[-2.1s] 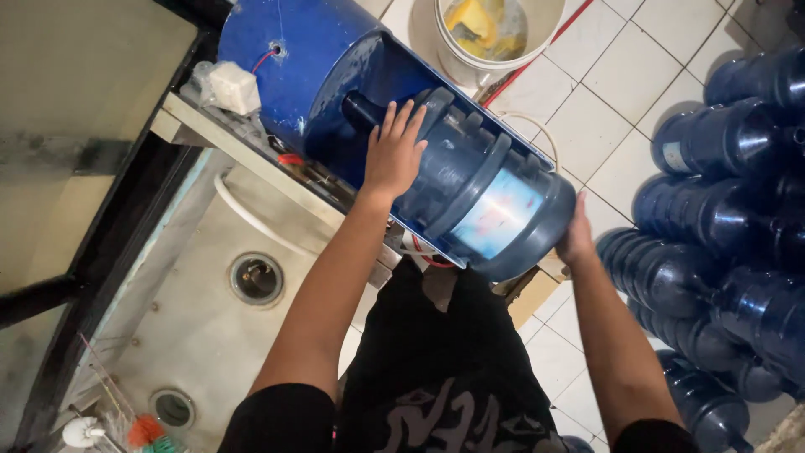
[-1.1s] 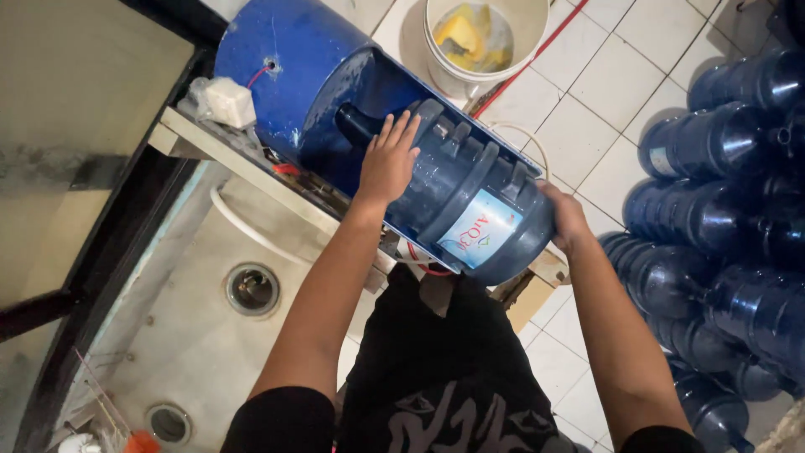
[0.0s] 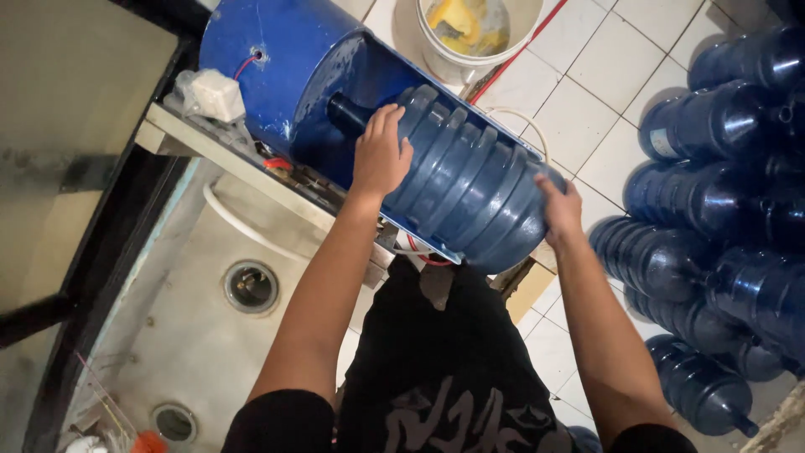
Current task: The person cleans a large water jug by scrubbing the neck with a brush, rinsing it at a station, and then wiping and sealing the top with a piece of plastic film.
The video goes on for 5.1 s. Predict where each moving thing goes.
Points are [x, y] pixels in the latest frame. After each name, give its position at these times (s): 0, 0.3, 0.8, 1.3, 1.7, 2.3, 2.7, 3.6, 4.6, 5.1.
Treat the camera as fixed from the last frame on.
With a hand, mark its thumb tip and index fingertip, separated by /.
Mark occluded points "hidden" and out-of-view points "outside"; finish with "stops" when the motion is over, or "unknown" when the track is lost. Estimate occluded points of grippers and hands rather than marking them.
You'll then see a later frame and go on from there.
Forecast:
large blue ribbed water jug: [458, 180] [460, 178] [456, 170] [456, 177] [452, 173] [447, 183] [482, 219] [738, 379] outside outside
left hand: [406, 141]/[401, 108] [413, 136]/[396, 101] [405, 136]/[392, 98] [264, 55]/[197, 45] [246, 66]/[166, 62] [393, 124]/[348, 103] [442, 175]/[386, 157] [668, 297]/[612, 260] [663, 102]/[679, 96] [683, 138]/[700, 138]
right hand: [541, 177]/[553, 179] [501, 238]/[558, 223] [544, 202]/[573, 194] [528, 185]/[554, 183] [524, 179]/[554, 177] [508, 200]/[492, 195] [534, 231]/[517, 222] outside outside outside

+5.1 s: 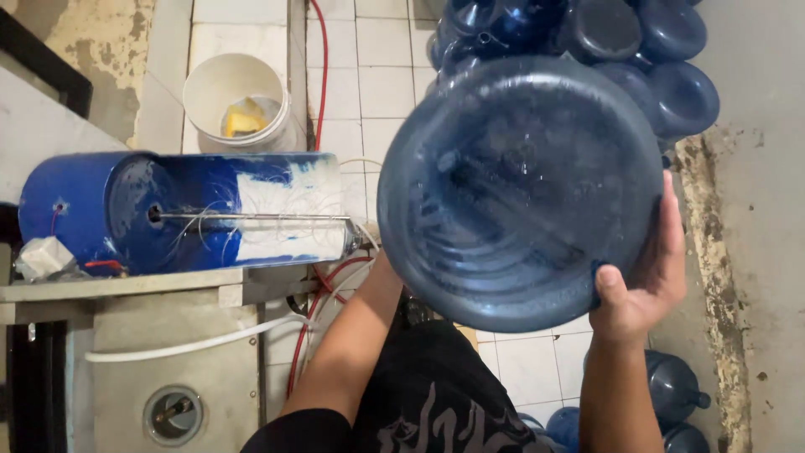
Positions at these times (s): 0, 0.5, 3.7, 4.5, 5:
large blue ribbed water jug: [518, 195] [526, 219] [431, 235] [646, 315] [620, 287]
left hand: [404, 176]/[426, 170] [400, 194]/[426, 184] [315, 309]/[277, 260] [588, 356]/[538, 285] [565, 334]/[514, 267]
right hand: [602, 267]/[669, 193] [620, 294]/[675, 215] unknown

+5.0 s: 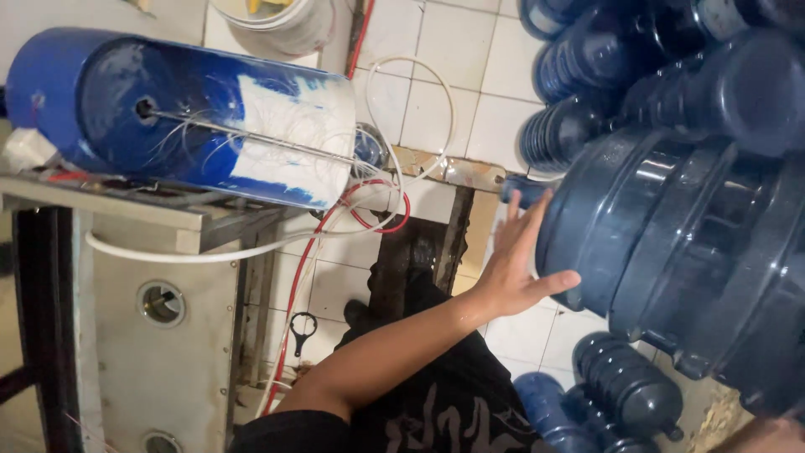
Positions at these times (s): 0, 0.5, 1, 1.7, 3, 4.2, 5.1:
large blue ribbed water jug: [679, 252] [493, 275] [218, 357] [91, 341] [90, 276] [70, 295] [55, 410]
left hand: [581, 288]/[544, 193] [399, 365]/[357, 270] [123, 417]/[143, 361] [80, 430]/[78, 375] [90, 377]/[86, 335] [170, 322]/[175, 301] outside
right hand: [709, 360]/[751, 284] [570, 319]/[585, 229] [323, 359]/[289, 264] [116, 276]/[70, 189] outside outside [116, 371]/[59, 285]

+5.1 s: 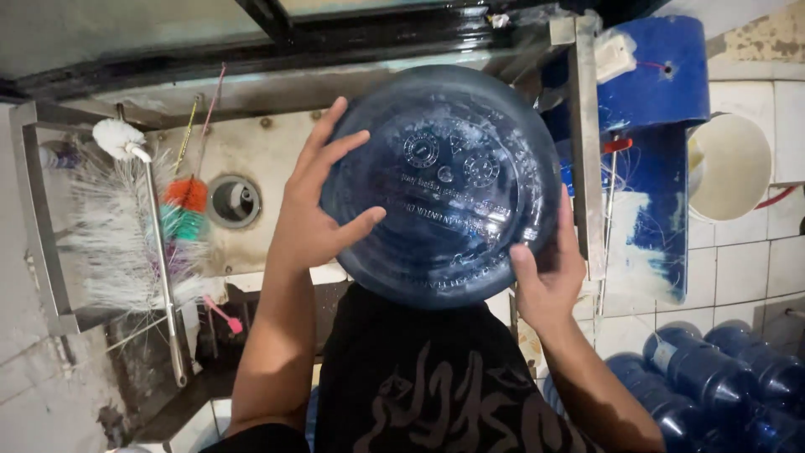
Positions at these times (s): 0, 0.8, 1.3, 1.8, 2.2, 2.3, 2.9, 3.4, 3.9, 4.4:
large blue ribbed water jug: [440, 186] [429, 166] [419, 165] [435, 172] [442, 160] [453, 149] [488, 146] [500, 132] [501, 132] [472, 145]
red valve handle: [616, 146] [616, 146] [611, 134] [621, 163] [624, 143] stops
left hand: [380, 209]/[359, 134] [375, 158]/[346, 95] [361, 164]/[330, 98] [379, 167]/[351, 102] [383, 157]/[352, 91] [400, 148]/[372, 80] [543, 94]/[523, 23] [571, 220]/[622, 142] [564, 269]/[555, 248] [457, 173]/[410, 112]
right hand: [512, 244]/[559, 184] [592, 176]/[588, 150] [617, 118]/[602, 130] [628, 172]/[613, 152] [634, 136]/[651, 112] [567, 137]/[590, 84] [499, 237]/[560, 218] [581, 234]/[579, 233] [579, 96]/[595, 46] [544, 169]/[579, 135]

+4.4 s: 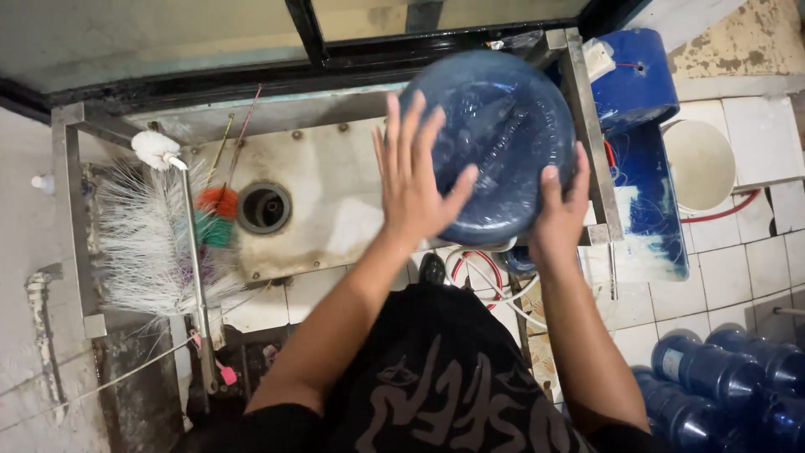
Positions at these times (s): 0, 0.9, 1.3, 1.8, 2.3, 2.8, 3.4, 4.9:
large blue ribbed water jug: [484, 148] [465, 144] [471, 136] [468, 132] [491, 140] [486, 132] [474, 108] [460, 120]
left hand: [474, 170]/[437, 113] [545, 82]/[526, 67] [566, 179]/[566, 158] [542, 264]/[528, 241] [451, 178]/[414, 117] [473, 56]/[452, 34] [452, 6]/[433, 5] [568, 110]/[551, 87]
right hand: [547, 171]/[574, 143] [558, 130]/[563, 106] [578, 215]/[555, 194] [538, 87]/[543, 51] [563, 169]/[580, 154] [468, 246]/[488, 232] [487, 182]/[515, 174] [484, 235]/[501, 213]

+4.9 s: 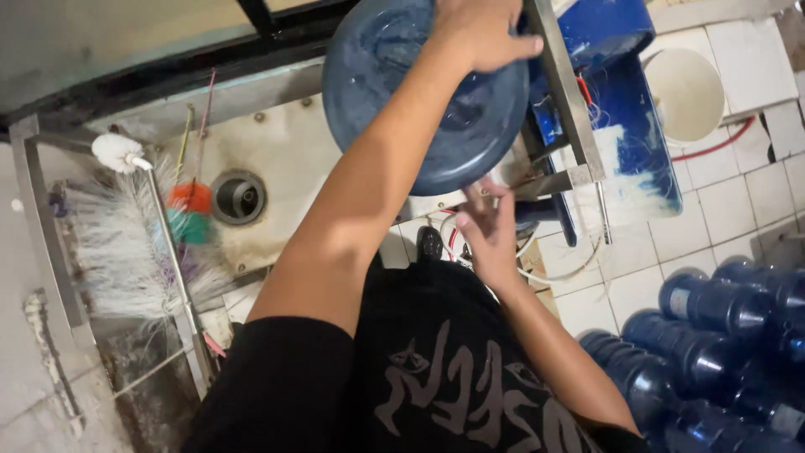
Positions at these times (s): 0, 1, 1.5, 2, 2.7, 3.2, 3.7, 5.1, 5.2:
large blue ribbed water jug: [425, 91] [425, 190] [378, 212] [340, 162] [342, 156] [327, 164] [327, 150] [428, 88] [427, 87]
left hand: [538, 62]/[518, 38] [486, 322]/[470, 302] [239, 243]/[281, 206] [162, 150]/[223, 97] [216, 180]/[273, 151] [218, 212]/[273, 183] [194, 151]/[257, 114] outside outside
right hand: [464, 210]/[480, 185] [518, 209]/[511, 152] [485, 243]/[480, 184] [388, 252]/[435, 149] [325, 231]/[366, 150] [288, 227]/[343, 149] [320, 174]/[357, 108] [577, 50]/[532, 40] [567, 53]/[524, 44]

